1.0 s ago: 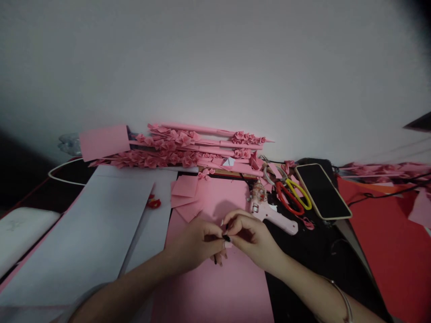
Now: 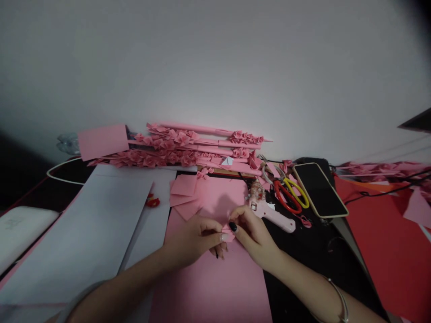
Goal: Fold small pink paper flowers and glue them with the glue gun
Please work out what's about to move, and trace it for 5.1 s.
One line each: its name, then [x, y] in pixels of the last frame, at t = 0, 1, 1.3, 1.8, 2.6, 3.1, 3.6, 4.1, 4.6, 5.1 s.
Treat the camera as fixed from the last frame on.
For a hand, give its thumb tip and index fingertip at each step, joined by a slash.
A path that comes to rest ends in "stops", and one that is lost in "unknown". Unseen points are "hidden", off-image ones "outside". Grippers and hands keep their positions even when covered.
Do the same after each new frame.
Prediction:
small folded pink paper: [228, 233] [224, 221] [223, 218] [222, 218] [220, 216] [228, 233] [228, 239] [223, 226] [227, 237] [226, 224]
left hand: [230, 238]/[227, 251] [224, 223]/[222, 237] [222, 221]/[222, 233] [223, 220]/[224, 233] [225, 221]/[223, 230] [227, 233]/[225, 247] [231, 239]/[225, 252] [225, 232]/[213, 243] [222, 245]/[223, 246] [227, 226]/[233, 218]
right hand: [230, 226]/[231, 229] [238, 216]/[232, 218] [239, 220]/[226, 217] [240, 218]/[225, 215] [235, 225]/[222, 224] [230, 221]/[233, 232] [229, 230]/[239, 246] [234, 219]/[246, 238] [228, 231]/[238, 245] [232, 224]/[235, 240]

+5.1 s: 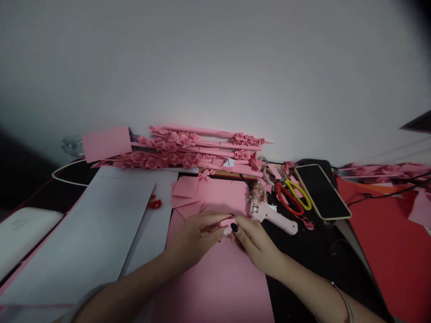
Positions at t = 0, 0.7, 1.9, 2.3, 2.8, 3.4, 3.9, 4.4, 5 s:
small folded pink paper: [228, 225] [225, 226] [221, 225] [219, 221] [225, 233] [225, 236] [226, 235] [224, 232] [223, 229]
left hand: [229, 228]/[234, 220] [226, 223]/[230, 230] [226, 219]/[224, 231] [229, 222]/[224, 229] [231, 234]/[228, 240] [233, 245]/[226, 250] [231, 243]/[229, 255] [232, 238]/[228, 251] [233, 235]/[229, 247]
right hand: [233, 226]/[236, 242] [234, 225]/[222, 221] [236, 242]/[222, 221] [232, 241]/[221, 221] [231, 229]/[235, 235] [229, 233]/[240, 252] [228, 233]/[222, 232] [238, 238]/[223, 234] [238, 234]/[223, 231]

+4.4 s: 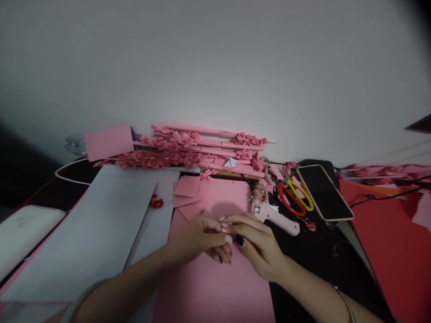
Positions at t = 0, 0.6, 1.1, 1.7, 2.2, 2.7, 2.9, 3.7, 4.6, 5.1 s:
small folded pink paper: [226, 231] [225, 229] [229, 234] [229, 233] [229, 232] [223, 224] [222, 224] [232, 239] [228, 240] [226, 225]
left hand: [234, 238]/[230, 251] [235, 235]/[231, 247] [234, 236]/[231, 247] [234, 234]/[229, 247] [233, 234]/[230, 246] [229, 223]/[226, 237] [228, 227]/[227, 238] [236, 240]/[232, 251] [227, 244]/[220, 250] [225, 226]/[226, 232]
right hand: [239, 238]/[225, 234] [240, 234]/[224, 231] [239, 227]/[233, 231] [238, 220]/[235, 231] [234, 225]/[234, 236] [238, 234]/[223, 222] [235, 239]/[223, 221] [233, 225]/[237, 240] [228, 233]/[238, 248] [236, 224]/[232, 224]

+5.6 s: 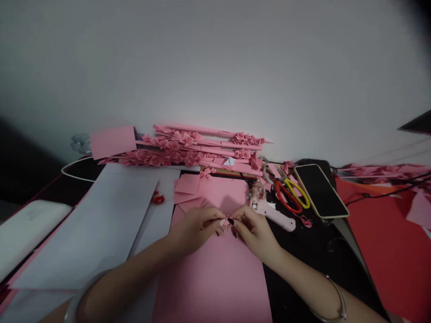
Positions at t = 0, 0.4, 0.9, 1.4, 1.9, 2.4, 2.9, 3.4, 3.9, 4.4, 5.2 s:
small folded pink paper: [225, 223] [224, 223] [226, 223] [225, 222] [225, 223] [223, 226] [224, 231] [227, 230] [225, 224] [225, 231] [226, 226]
left hand: [223, 222]/[227, 229] [219, 228]/[222, 230] [219, 222]/[222, 229] [221, 221]/[224, 229] [221, 222]/[221, 230] [217, 223]/[218, 226] [224, 232]/[221, 231] [223, 233]/[222, 234] [222, 231]/[221, 232] [224, 235]/[222, 236] [222, 231]/[225, 236]
right hand: [233, 221]/[232, 224] [231, 225]/[231, 231] [229, 226]/[231, 229] [232, 222]/[230, 230] [231, 223]/[230, 228] [232, 224]/[231, 234] [231, 226]/[236, 235] [233, 223]/[232, 223] [231, 227]/[236, 238] [231, 231]/[231, 239] [236, 235]/[237, 240]

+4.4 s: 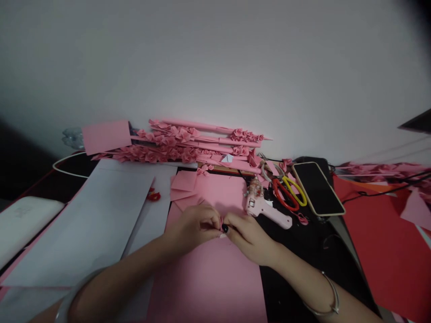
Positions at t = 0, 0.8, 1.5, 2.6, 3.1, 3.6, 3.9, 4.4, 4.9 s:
left hand: [221, 232]/[219, 233] [218, 228]/[221, 233] [217, 228]/[218, 235] [216, 230]/[218, 233] [215, 233]/[219, 235] [215, 231]/[219, 235] [214, 227]/[221, 230] stops

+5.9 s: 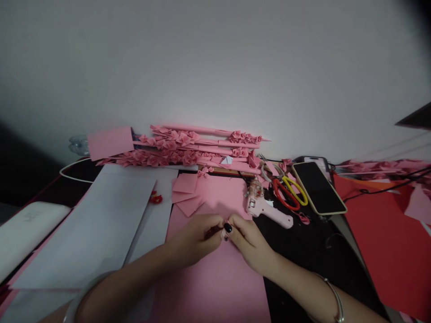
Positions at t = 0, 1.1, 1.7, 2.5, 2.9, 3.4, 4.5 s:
left hand: [219, 234]/[216, 242] [230, 240]/[216, 242] [232, 243]/[219, 245] [229, 243]/[218, 246] [231, 238]/[216, 240] [232, 245]/[221, 248] [233, 241]/[217, 245]
right hand: [225, 226]/[230, 240] [224, 231]/[233, 244] [227, 232]/[230, 246] [225, 231]/[226, 236] [227, 225]/[232, 238] [228, 232]/[229, 247] [229, 236]/[231, 251]

